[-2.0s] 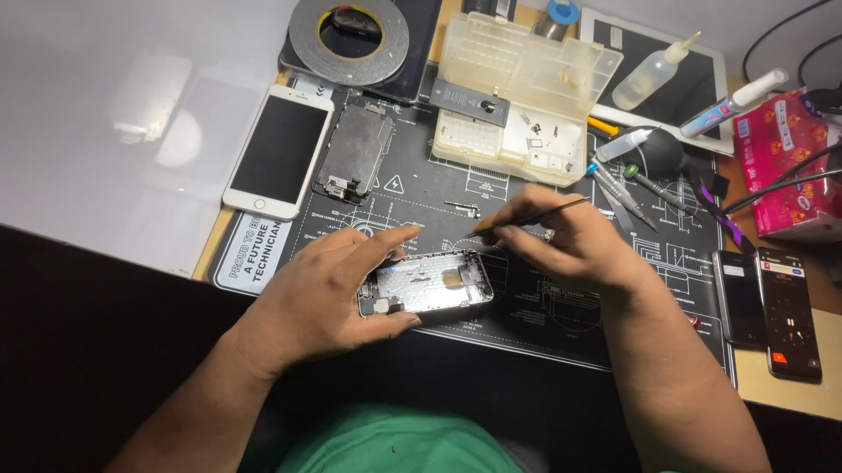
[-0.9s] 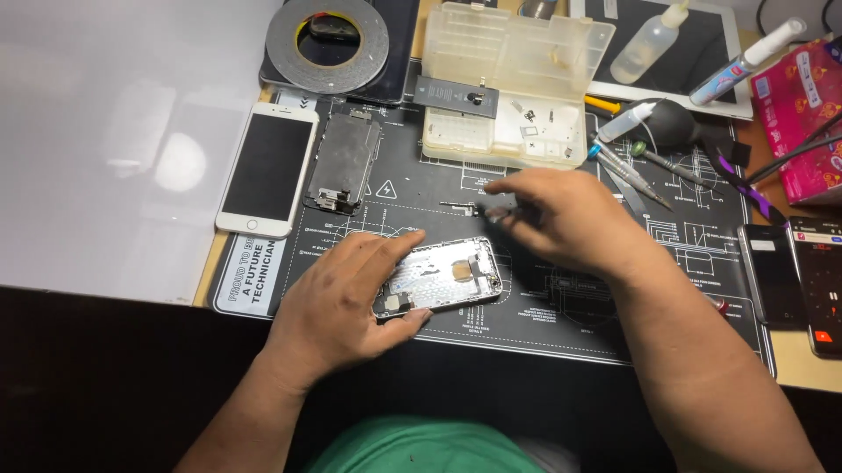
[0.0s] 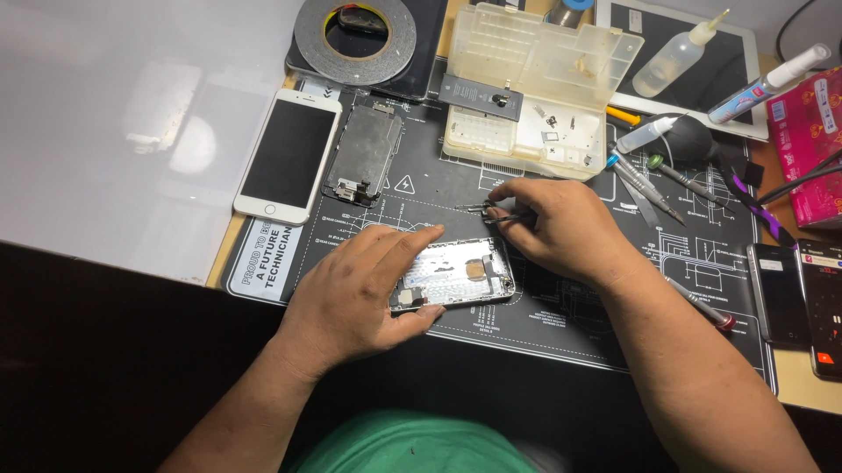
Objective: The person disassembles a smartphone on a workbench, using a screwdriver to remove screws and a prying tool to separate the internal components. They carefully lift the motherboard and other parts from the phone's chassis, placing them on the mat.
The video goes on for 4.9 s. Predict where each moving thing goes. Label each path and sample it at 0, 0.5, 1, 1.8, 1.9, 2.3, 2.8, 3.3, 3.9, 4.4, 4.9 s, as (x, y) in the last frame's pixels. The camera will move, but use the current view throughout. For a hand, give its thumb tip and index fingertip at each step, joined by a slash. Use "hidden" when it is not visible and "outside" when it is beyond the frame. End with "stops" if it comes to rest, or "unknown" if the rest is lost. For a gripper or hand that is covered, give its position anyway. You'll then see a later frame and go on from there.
open silver phone chassis: (449, 275) (450, 274) (450, 272) (449, 273) (449, 274) (449, 277) (449, 276) (450, 275) (460, 275) (468, 276) (467, 278)
black tweezers: (516, 218) (511, 223) (537, 232) (509, 239) (508, 243) (511, 240) (506, 240) (506, 240) (525, 228) (531, 221) (517, 236)
small thin flex cable piece: (472, 208) (472, 210) (493, 236) (471, 240) (468, 240) (468, 242) (463, 243) (462, 243) hidden hidden hidden
left hand: (439, 310)/(439, 228) (440, 309)/(440, 227) (439, 307)/(435, 225) (440, 311)/(440, 233) (439, 313)/(440, 234) (448, 311)/(439, 233) (445, 308)/(443, 257) (442, 290)/(442, 240) (458, 252)/(456, 231) (462, 244)/(455, 235) (461, 246)/(455, 237)
right hand: (498, 219)/(494, 201) (494, 220)/(497, 210) (510, 237)/(519, 234) (487, 246)/(499, 253) (489, 250)/(499, 256) (489, 248)/(499, 255) (489, 249)/(496, 252) (488, 248)/(496, 252) (505, 235)/(503, 230) (512, 226)/(512, 220) (501, 249)/(502, 236)

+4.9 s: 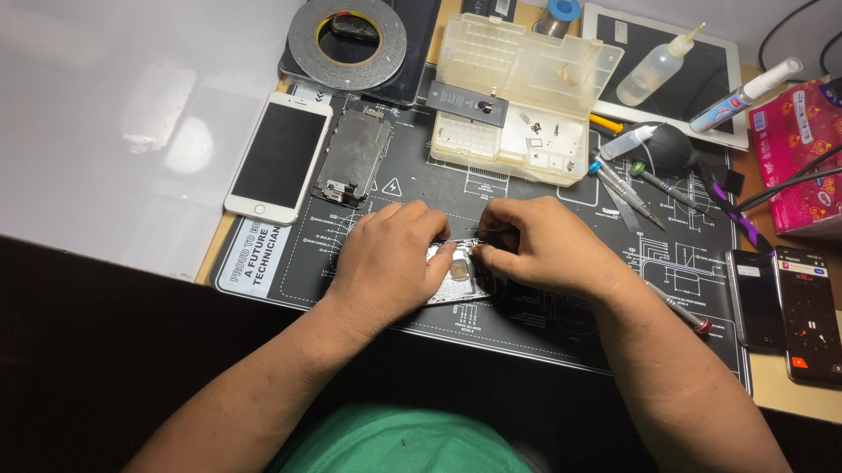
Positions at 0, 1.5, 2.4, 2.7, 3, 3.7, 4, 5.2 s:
open silver phone chassis: (450, 277) (447, 277) (453, 274) (465, 274) stops
black tweezers: (500, 238) (470, 262) (526, 225) (527, 224) (527, 224) (533, 214) (577, 193) (574, 192)
left hand: (445, 246)/(439, 237) (446, 241)/(437, 239) (449, 246)/(441, 238) (460, 243)/(455, 232) (463, 239)/(461, 237) (464, 239)/(465, 240) (462, 237)/(466, 233) (455, 235)/(461, 233)
right hand: (484, 250)/(486, 237) (495, 251)/(498, 248) (527, 220)/(512, 200) (524, 223)/(510, 201) (523, 227)/(508, 202) (510, 223)/(497, 202) (562, 200)/(555, 188) (560, 199)/(555, 185)

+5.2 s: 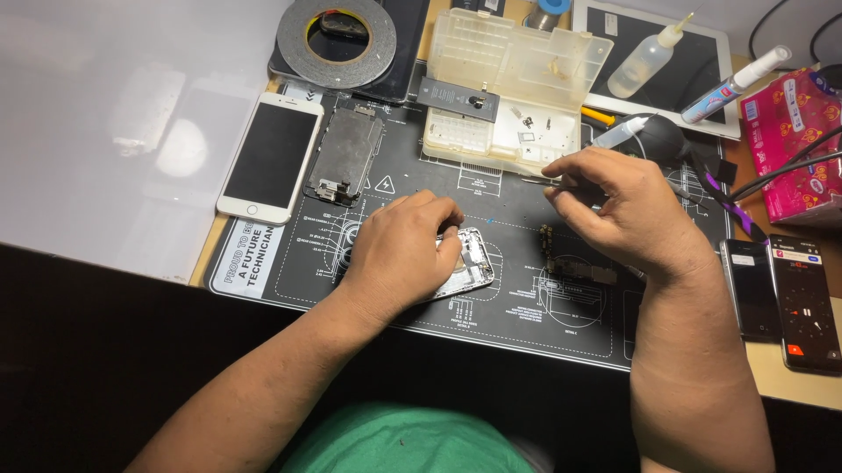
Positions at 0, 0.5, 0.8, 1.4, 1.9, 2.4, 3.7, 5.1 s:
open silver phone chassis: (460, 268) (460, 268) (459, 269) (450, 267) (439, 267) (428, 272) stops
black tweezers: (564, 185) (562, 190) (562, 190) (558, 183) (546, 178) (522, 190) (533, 196) (533, 196)
silver screwdriver with red cap: hidden hidden hidden hidden hidden hidden (706, 296) (578, 251)
left hand: (449, 232)/(454, 230) (460, 233)/(455, 227) (461, 235)/(454, 227) (423, 253)/(449, 237) (399, 269)/(436, 252) (364, 240)/(393, 197) (357, 239)/(353, 208) (365, 243)/(360, 210)
right hand: (551, 193)/(546, 179) (546, 196)/(542, 182) (545, 200)/(541, 178) (558, 194)/(558, 187) (545, 191)/(543, 173) (533, 198)/(528, 195) (727, 301)/(735, 260) (569, 245)/(553, 232)

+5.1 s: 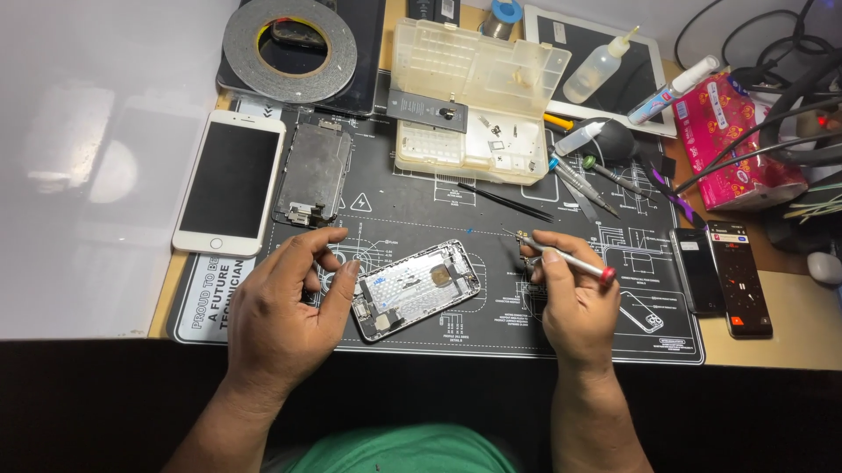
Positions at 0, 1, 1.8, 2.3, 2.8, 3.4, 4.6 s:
open silver phone chassis: (414, 290) (447, 284) (415, 291) stops
silver screwdriver with red cap: (566, 258) (544, 285) (570, 261) (557, 260) (529, 267) (523, 273) (532, 265)
left hand: (352, 268)/(344, 234) (457, 275)/(459, 260) (450, 210)/(444, 213) (402, 141)/(420, 135) (429, 207)/(429, 197) (395, 200)/(392, 205) (394, 203)/(393, 201)
right hand: (552, 250)/(534, 238) (519, 294)/(517, 278) (557, 257)/(544, 247) (546, 255)/(540, 243) (518, 269)/(510, 249) (511, 276)/(504, 254) (523, 263)/(519, 241)

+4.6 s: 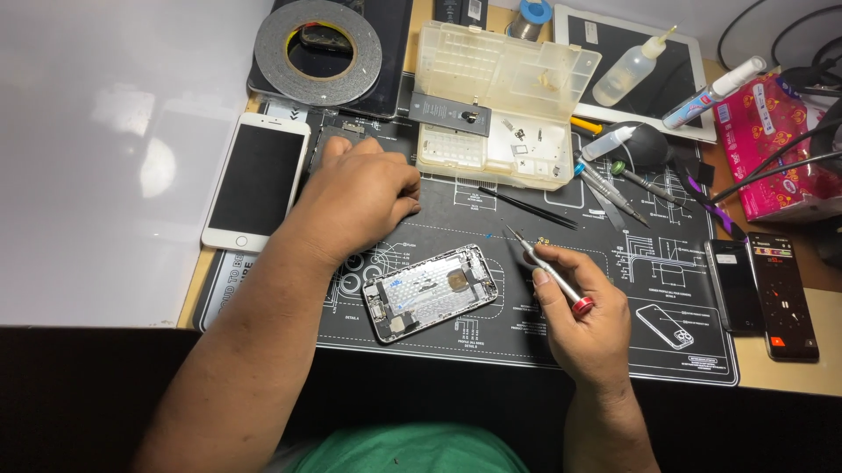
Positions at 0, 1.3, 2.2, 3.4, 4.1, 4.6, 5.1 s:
silver screwdriver with red cap: (551, 273) (537, 278) (449, 193) (496, 185) (493, 186) (558, 232) (512, 308)
left hand: (413, 206)/(412, 203) (390, 151)/(399, 155) (374, 132)/(377, 145) (419, 174)/(420, 168) (421, 179)/(419, 170) (413, 168)/(413, 165) (437, 250)/(433, 243)
right hand: (542, 270)/(538, 248) (521, 283)/(520, 263) (440, 200)/(437, 184) (489, 186)/(486, 173) (487, 186)/(484, 175) (542, 240)/(540, 217) (510, 322)/(511, 303)

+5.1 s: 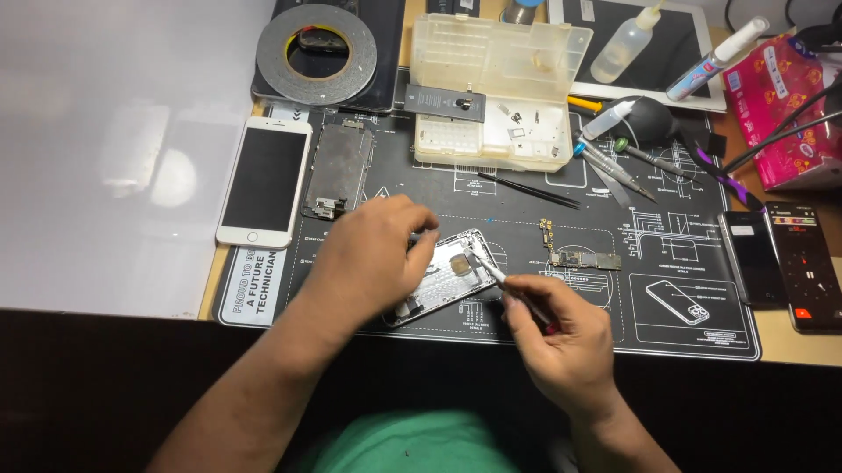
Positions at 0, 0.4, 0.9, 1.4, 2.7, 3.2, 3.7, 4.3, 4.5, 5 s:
silver screwdriver with red cap: (510, 288) (491, 291) (476, 288) (474, 285) (470, 283) (478, 280) stops
left hand: (433, 235)/(430, 229) (419, 239)/(428, 231) (422, 250)/(424, 247) (422, 250)/(424, 248) (421, 252)/(421, 249) (420, 253)/(421, 249) (418, 251)/(422, 249) (435, 227)/(436, 224) stops
right hand: (508, 302)/(509, 283) (491, 305)/(489, 285) (480, 300)/(479, 280) (480, 297)/(479, 278) (476, 280)/(476, 279) (466, 282)/(482, 263) (470, 284)/(476, 274) (473, 284)/(476, 275) (472, 286)/(474, 275) (471, 281)/(472, 268)

